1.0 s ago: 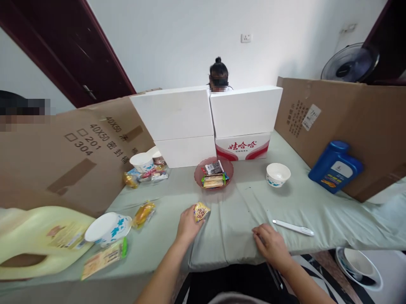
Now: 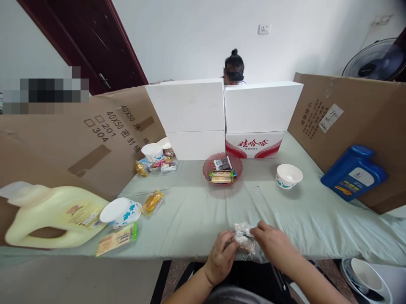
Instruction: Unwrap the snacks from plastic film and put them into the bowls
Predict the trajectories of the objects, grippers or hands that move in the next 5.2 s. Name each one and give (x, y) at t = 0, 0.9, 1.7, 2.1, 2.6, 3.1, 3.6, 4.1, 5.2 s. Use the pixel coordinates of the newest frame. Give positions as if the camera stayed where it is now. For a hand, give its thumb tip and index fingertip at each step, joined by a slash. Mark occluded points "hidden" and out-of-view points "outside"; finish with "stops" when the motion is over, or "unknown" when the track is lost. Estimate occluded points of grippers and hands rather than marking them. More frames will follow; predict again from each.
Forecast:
yellow snack packet with dark stripe: (244, 237) (234, 224) (235, 225) (235, 224) (234, 222) (239, 225) (227, 190) (218, 161) (218, 161)
clear plastic film sheet: (244, 240) (245, 222) (219, 225) (226, 221) (230, 215) (237, 219) (232, 232) (236, 227) (236, 226)
white utility knife: (257, 239) (293, 224) stops
left hand: (233, 247)/(240, 242) (215, 222)/(215, 219) (200, 222)/(196, 219) (225, 232)/(230, 228) (228, 244)/(232, 240) (239, 236)/(240, 214) (229, 200)/(227, 183) (246, 243)/(248, 232) (210, 219)/(209, 222)
right hand: (260, 236)/(253, 236) (261, 222)/(260, 223) (250, 232)/(249, 219) (247, 230)/(243, 233) (246, 236)/(235, 231) (246, 230)/(241, 222) (258, 251)/(252, 220) (253, 255)/(246, 231) (264, 218)/(263, 211)

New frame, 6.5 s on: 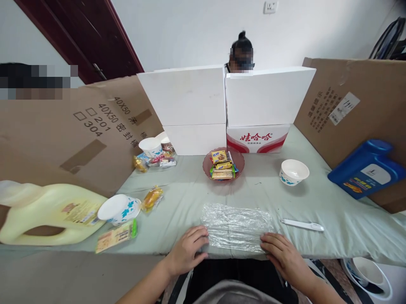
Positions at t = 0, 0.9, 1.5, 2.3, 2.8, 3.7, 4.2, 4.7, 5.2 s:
clear plastic film sheet: (236, 227) (237, 223) (235, 221) (244, 228) (241, 230) (245, 229) (244, 223) (247, 226) (275, 184)
left hand: (205, 253)/(210, 245) (208, 213)/(207, 212) (220, 228)/(217, 209) (239, 257)/(248, 252) (236, 252)/(242, 244) (249, 258)/(243, 243) (236, 220)/(239, 211) (237, 222)/(238, 211) (230, 229)/(232, 220)
right hand: (269, 254)/(260, 248) (265, 217)/(266, 219) (255, 243)/(253, 220) (250, 221)/(248, 226) (242, 210)/(242, 212) (253, 253)/(248, 252) (248, 215)/(248, 215) (256, 223)/(251, 216) (280, 190)/(274, 187)

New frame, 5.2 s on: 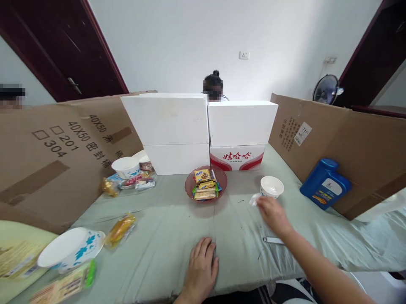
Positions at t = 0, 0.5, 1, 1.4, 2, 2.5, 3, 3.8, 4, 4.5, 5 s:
clear plastic film sheet: (255, 200) (264, 195) (272, 191) hidden hidden hidden hidden hidden hidden hidden hidden
white utility knife: (279, 241) (279, 241) (279, 241) (277, 241) (228, 258) (269, 245) (276, 248) stops
orange-yellow snack packet: (121, 229) (121, 229) (149, 236) (174, 241) (212, 250) (221, 249) (218, 250) (222, 251) (222, 249) (217, 229) (207, 191)
clear plastic film sheet: (121, 231) (121, 231) (150, 237) (174, 242) (212, 250) (221, 249) (211, 250) (211, 269) (215, 270) (211, 267) (211, 269)
left hand: (213, 257)/(215, 245) (214, 261)/(216, 248) (142, 219)/(136, 218) (221, 242)/(217, 224) (208, 279)/(212, 270) (214, 251)/(215, 246) (194, 251)/(189, 255) (210, 299)/outside (212, 273)/(219, 271) (210, 240)/(212, 224) (222, 238)/(225, 233)
right hand: (260, 207)/(255, 204) (263, 186)/(265, 189) (277, 227)/(277, 222) (278, 239)/(272, 236) (230, 260)/(217, 254) (268, 242)/(264, 238) (234, 251)/(233, 249) (236, 275)/(234, 282) (237, 273)/(233, 272) (228, 258)/(231, 232) (229, 257)/(229, 236)

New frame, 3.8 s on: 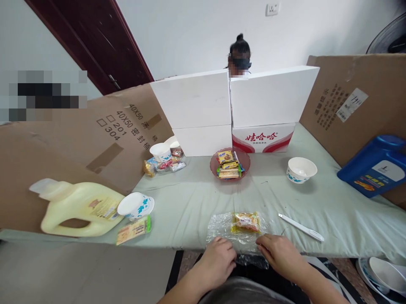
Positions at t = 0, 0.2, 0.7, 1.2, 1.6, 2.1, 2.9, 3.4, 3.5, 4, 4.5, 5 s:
orange-yellow snack packet: (246, 222) (246, 221) (240, 204) (231, 170) stops
clear plastic film sheet: (236, 235) (240, 236) (235, 233) (235, 235) (239, 225) (245, 233) (236, 232) (234, 229) (234, 229) (241, 229) (235, 228) (245, 230)
left hand: (236, 256)/(234, 261) (237, 238)/(243, 238) (234, 212)/(236, 199) (246, 212)/(249, 208) (226, 261)/(236, 254) (220, 225)/(224, 227) (209, 223)/(212, 225) (240, 235)/(241, 222) (244, 241)/(244, 220) (248, 243)/(249, 219) (201, 231)/(200, 216) (212, 236)/(215, 237)
right hand: (259, 243)/(257, 248) (260, 242)/(256, 240) (251, 229)/(254, 208) (252, 228)/(252, 212) (266, 264)/(256, 233) (277, 241)/(271, 240) (258, 210)/(260, 213) (254, 205)/(259, 211) (255, 211)/(260, 216) (257, 224)/(254, 216) (256, 247)/(255, 218) (277, 243)/(272, 241)

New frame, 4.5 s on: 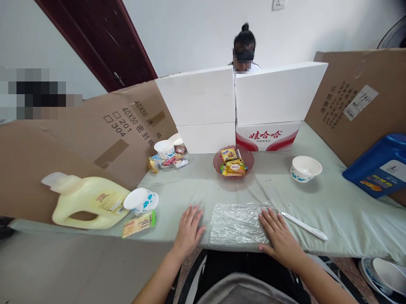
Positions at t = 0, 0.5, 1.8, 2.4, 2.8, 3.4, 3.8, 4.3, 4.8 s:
clear plastic film sheet: (238, 224) (247, 227) (253, 228) (253, 225) (248, 225) (247, 220) (250, 220) (257, 223) (256, 220)
left hand: (204, 226)/(204, 212) (215, 232)/(218, 232) (235, 231)/(232, 210) (256, 265)/(261, 246) (248, 248)/(253, 238) (248, 240)/(251, 229) (249, 251)/(251, 235) (250, 219)/(252, 221) (250, 215)/(250, 218)
right hand: (258, 243)/(258, 215) (280, 240)/(274, 238) (286, 248)/(273, 231) (259, 216)/(255, 220) (245, 207)/(246, 209) (247, 223)/(241, 209) (259, 252)/(248, 229) (261, 222)/(258, 215) (259, 222)/(254, 215)

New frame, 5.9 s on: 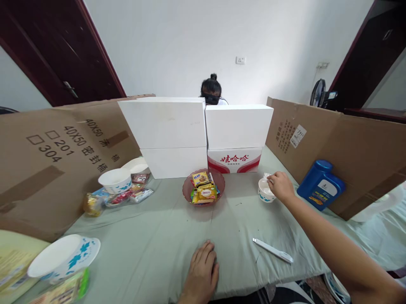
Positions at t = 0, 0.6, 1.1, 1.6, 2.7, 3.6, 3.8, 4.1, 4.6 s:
white utility knife: (273, 250) (273, 250) (268, 248) (263, 246) (238, 253) (275, 246) stops
red and white snack packet: (142, 195) (142, 195) (142, 195) (166, 198) (218, 257) (223, 254) stops
clear plastic film sheet: (142, 195) (142, 195) (142, 195) (167, 198) (218, 255) (232, 252) (231, 252) (225, 256) (223, 251)
left hand: (213, 263)/(218, 257) (219, 268)/(218, 256) (160, 208)/(159, 199) (165, 203)/(164, 196) (210, 274)/(217, 269) (217, 266)/(220, 247) (201, 258)/(206, 255) (210, 281)/(217, 278) (216, 260)/(215, 241)
right hand: (268, 182)/(268, 181) (260, 198)/(260, 192) unknown

